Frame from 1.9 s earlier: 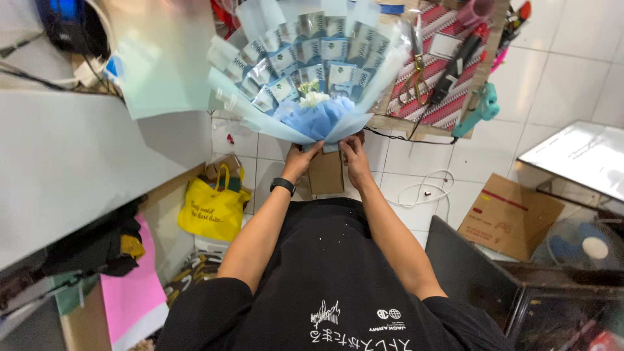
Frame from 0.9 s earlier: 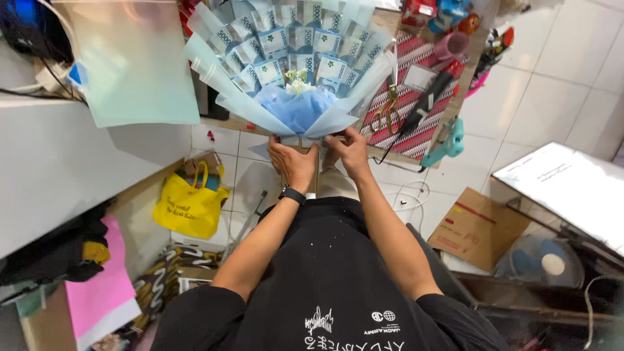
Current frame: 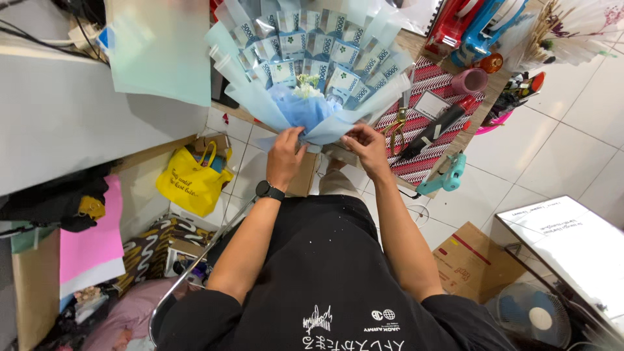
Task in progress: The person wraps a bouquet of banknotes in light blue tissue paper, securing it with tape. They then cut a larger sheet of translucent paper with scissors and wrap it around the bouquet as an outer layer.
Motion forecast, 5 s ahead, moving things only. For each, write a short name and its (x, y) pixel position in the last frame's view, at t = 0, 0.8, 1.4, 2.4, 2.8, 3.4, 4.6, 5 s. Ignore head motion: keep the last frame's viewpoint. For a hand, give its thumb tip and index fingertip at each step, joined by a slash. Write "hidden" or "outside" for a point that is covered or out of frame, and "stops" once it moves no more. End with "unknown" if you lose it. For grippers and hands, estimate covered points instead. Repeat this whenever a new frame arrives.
banknote bouquet in light blue wrap: (307, 80) (304, 78) (303, 78) (312, 108) (343, 82) (345, 85) (338, 86) (338, 86)
blue tissue paper sheet: hidden hidden hidden hidden (270, 122) (270, 122) (281, 121) (291, 123)
left hand: (306, 146)/(303, 129) (302, 128)/(299, 119) (306, 140)/(304, 134) (253, 132)/(267, 128) (275, 105)/(284, 106) (256, 103)/(272, 100) (251, 121)/(251, 110) (272, 119)/(278, 116)
right hand: (342, 138)/(346, 129) (357, 128)/(357, 124) (366, 126)/(364, 128) (292, 182)/(314, 158) (326, 165)/(351, 135) (337, 174)/(352, 151) (298, 143)/(300, 146) (295, 140)/(297, 144)

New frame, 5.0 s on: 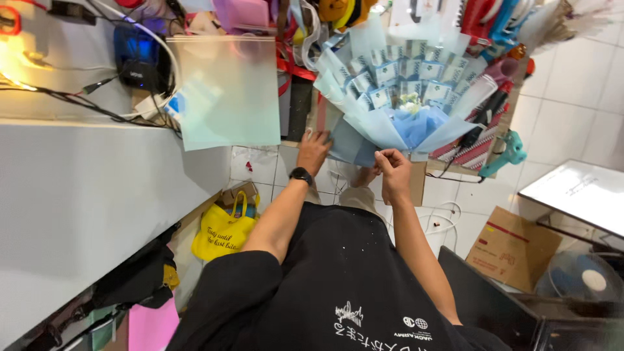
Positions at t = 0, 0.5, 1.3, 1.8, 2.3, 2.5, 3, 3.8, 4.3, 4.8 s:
banknote bouquet in light blue wrap: (409, 96) (409, 96) (409, 96) (409, 96) (409, 96) (409, 96) (413, 100) (394, 100) (391, 107) (398, 107)
blue tissue paper sheet: (349, 143) (354, 149) (291, 85) (286, 41) (332, 85) stops
small pale translucent paper sheet: hidden hidden (231, 135) (266, 164) (330, 173) (344, 175) (395, 181) (379, 188) (385, 190) (393, 192)
left hand: (328, 145)/(334, 141) (330, 155)/(321, 152) (225, 159)/(218, 153) (261, 166)/(264, 161) (332, 166)/(334, 171) (360, 171)/(355, 171) (400, 167)/(372, 167) (371, 180)/(366, 173) (354, 168)/(353, 170) (372, 173)/(371, 175)
right hand: (376, 152)/(376, 155) (356, 161)/(361, 155) (310, 65)/(320, 55) (310, 142)/(313, 124) (420, 165)/(429, 167) (434, 162)/(418, 165) (427, 168)/(418, 174) (402, 191)/(403, 186) (415, 180)/(417, 175) (420, 174)/(420, 174)

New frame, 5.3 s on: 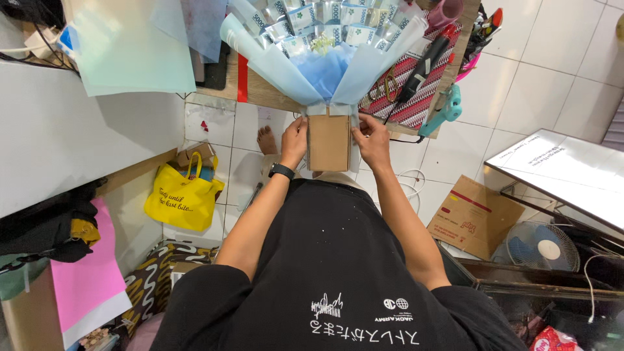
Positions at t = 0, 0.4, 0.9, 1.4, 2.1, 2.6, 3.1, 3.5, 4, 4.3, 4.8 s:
banknote bouquet in light blue wrap: (324, 51) (323, 47) (319, 46) (318, 49) (310, 42) (308, 35) (309, 39) (313, 51) (314, 46) (331, 42) (373, 42)
small pale translucent paper sheet: (330, 148) (327, 145) (324, 143) (323, 138) (321, 138) (323, 134) hidden hidden hidden (324, 154) (364, 163)
left hand: (306, 118)/(306, 116) (301, 113)/(304, 108) (329, 106)/(299, 103) (327, 110)/(295, 98) (335, 107)/(284, 94) (323, 105)/(283, 95) (321, 121)/(275, 101) (308, 143)/(268, 119) (311, 134)/(273, 116) (324, 115)/(294, 114) (374, 108)/(334, 106)
right hand: (352, 129)/(353, 115) (350, 129)/(350, 111) (343, 122)/(340, 109) (340, 116)/(338, 104) (340, 114)/(344, 97) (343, 118)/(343, 107) outside outside (416, 7)/(418, 3) (439, 72)/(438, 62) (363, 119)/(369, 115)

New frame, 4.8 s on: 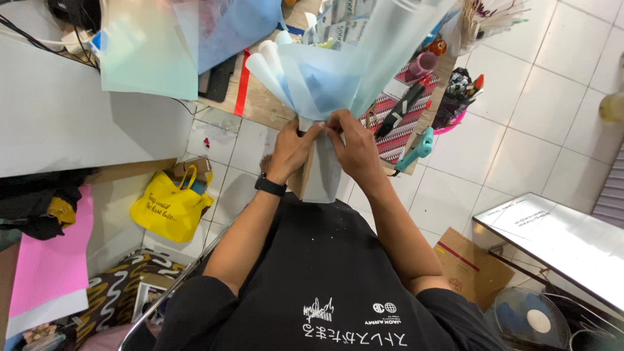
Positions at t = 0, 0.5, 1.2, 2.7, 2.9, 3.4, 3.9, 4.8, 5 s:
banknote bouquet in light blue wrap: (336, 63) (336, 35) (336, 28) (329, 17) (331, 18) (333, 21) (320, 23) (277, 43) (282, 51)
small pale translucent paper sheet: (322, 171) (314, 152) (311, 141) (293, 138) (292, 137) (292, 141) (287, 140) hidden hidden
left hand: (330, 116)/(304, 118) (321, 99)/(295, 94) (314, 98)/(295, 75) (303, 94)/(284, 66) (300, 90)/(285, 67) (298, 88)/(290, 73) (287, 81)/(282, 67) (281, 121)/(245, 98) (288, 128)/(252, 107)
right hand: (324, 130)/(330, 126) (326, 106)/(336, 112) (314, 92)/(325, 93) (301, 89)/(303, 82) (301, 86)/(304, 84) (297, 88)/(301, 87) (295, 90)/(297, 91) (402, 78)/(403, 79) (403, 32)/(411, 28)

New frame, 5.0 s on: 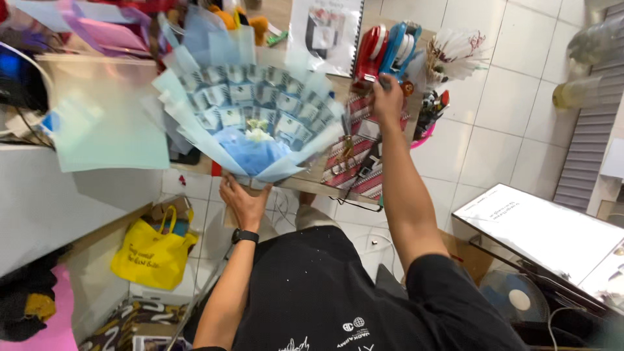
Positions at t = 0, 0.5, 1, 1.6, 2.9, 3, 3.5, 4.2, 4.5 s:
left hand: (271, 187)/(231, 173) (277, 185)/(232, 173) (260, 182)/(233, 176) (255, 184)/(225, 169) (256, 180)/(242, 165) (255, 181)/(242, 165) (250, 178)/(235, 164) (249, 179)/(230, 165) (281, 176)/(237, 166)
right hand: (371, 81)/(378, 75) (378, 71)/(376, 75) (365, 106)/(367, 107) (249, 180)/(248, 177) (250, 166)/(250, 159) (249, 168)/(249, 160) (254, 165)/(254, 158) (268, 180)/(284, 186) (322, 179)/(330, 190)

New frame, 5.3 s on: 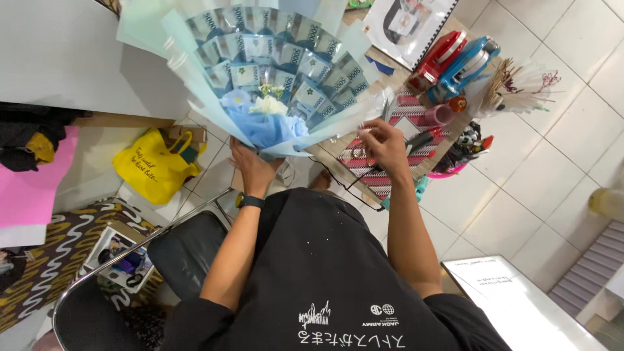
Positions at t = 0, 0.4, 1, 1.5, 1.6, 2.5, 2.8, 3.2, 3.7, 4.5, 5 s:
banknote bouquet in light blue wrap: (273, 83) (272, 93) (312, 95) (295, 89) (289, 87) (296, 95) (293, 90) (287, 89) (369, 47) outside outside
left hand: (286, 156)/(239, 133) (261, 151)/(222, 139) (290, 152)/(255, 114) (273, 142)/(236, 110) (262, 146)/(224, 111) (280, 167)/(239, 131) (288, 155)/(248, 129) (282, 158)/(241, 135) (335, 135)/(302, 92) (390, 54)/(348, 23) (201, 47)/(181, 47)
right hand: (359, 133)/(360, 127) (409, 106)/(410, 99) (441, 90)/(445, 91) (437, 86)/(438, 80) (431, 91)/(433, 75) (388, 123)/(399, 115) (385, 120)/(388, 115) (376, 149)/(377, 147) (377, 158)/(377, 158) (374, 138)/(373, 138) (335, 74)/(334, 74)

